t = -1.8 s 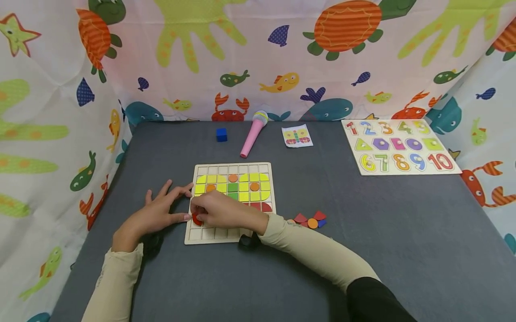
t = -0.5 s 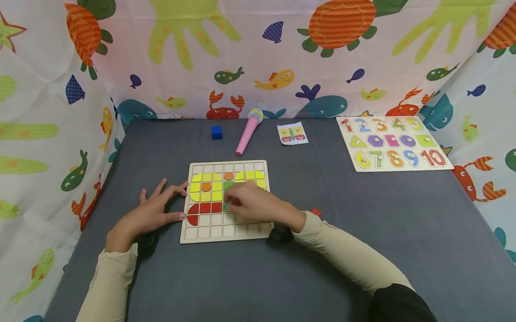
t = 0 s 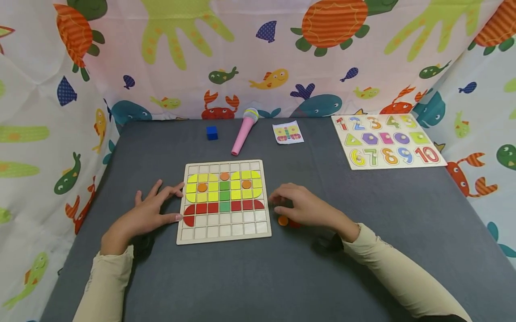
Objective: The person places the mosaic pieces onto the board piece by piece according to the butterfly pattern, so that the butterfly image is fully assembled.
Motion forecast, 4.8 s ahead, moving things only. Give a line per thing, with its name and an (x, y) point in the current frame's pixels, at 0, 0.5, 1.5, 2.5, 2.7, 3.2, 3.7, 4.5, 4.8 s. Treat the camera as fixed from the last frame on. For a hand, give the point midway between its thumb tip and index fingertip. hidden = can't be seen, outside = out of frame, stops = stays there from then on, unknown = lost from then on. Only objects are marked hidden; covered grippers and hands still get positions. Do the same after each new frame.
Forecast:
orange round mosaic piece: (305, 219) (305, 219) (305, 219) (288, 215) (273, 216) (223, 217) (200, 220) stops
right hand: (274, 206) (298, 211) (306, 213) (287, 213) (272, 212) (226, 213) (203, 216) (240, 213) (263, 214)

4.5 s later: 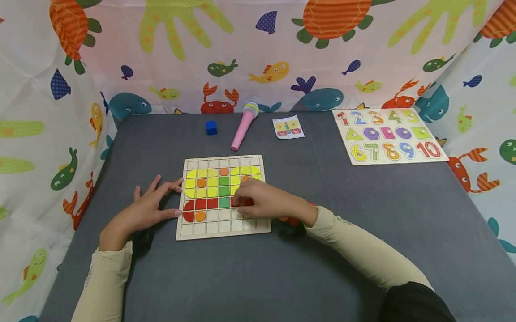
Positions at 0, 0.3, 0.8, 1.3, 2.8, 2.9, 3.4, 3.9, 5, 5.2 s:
red quarter-circle mosaic piece: hidden hidden (292, 210) (293, 206) (215, 212) (212, 213) stops
right hand: (239, 209) (263, 210) (295, 209) (296, 206) (218, 209) (216, 210) (213, 211) (217, 209) (286, 215) (285, 216)

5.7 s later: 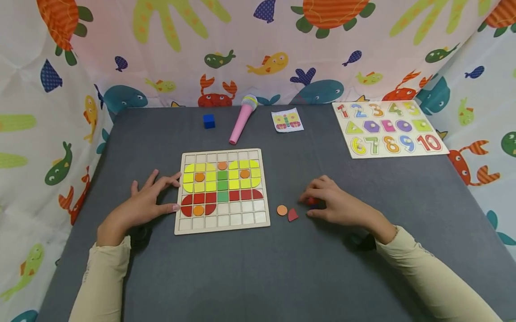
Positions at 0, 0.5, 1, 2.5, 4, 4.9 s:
blue semicircle mosaic piece: hidden (311, 209) hidden (221, 206) stops
red quarter-circle mosaic piece: (293, 216) (293, 216) (293, 216) hidden (295, 215) (287, 201)
right hand: (305, 209) (310, 209) (300, 204) (224, 207) (293, 213) (286, 203)

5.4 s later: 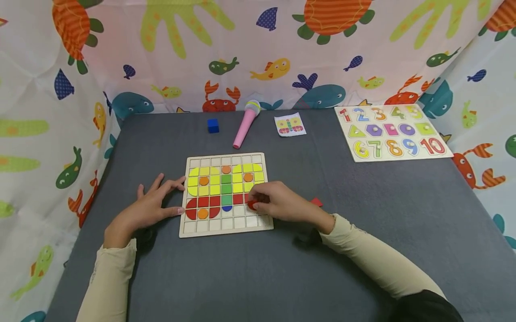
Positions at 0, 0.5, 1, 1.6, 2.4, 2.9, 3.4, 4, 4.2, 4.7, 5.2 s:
red quarter-circle mosaic piece: (252, 205) (237, 210) stops
orange round mosaic piece: hidden hidden hidden hidden (284, 211) (260, 207) (251, 210) stops
right hand: (254, 205) (239, 211) (246, 206) (275, 209) (284, 211) (264, 204) (253, 208) (270, 203) (284, 200) (315, 202) (314, 203)

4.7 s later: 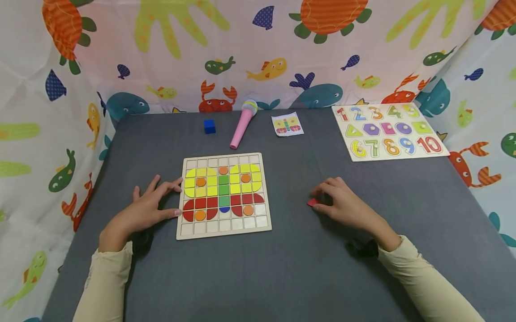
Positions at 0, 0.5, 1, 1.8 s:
red quarter-circle mosaic piece: (312, 202) (308, 203) (292, 198) hidden
right hand: (313, 202) (312, 203) (302, 199) unknown

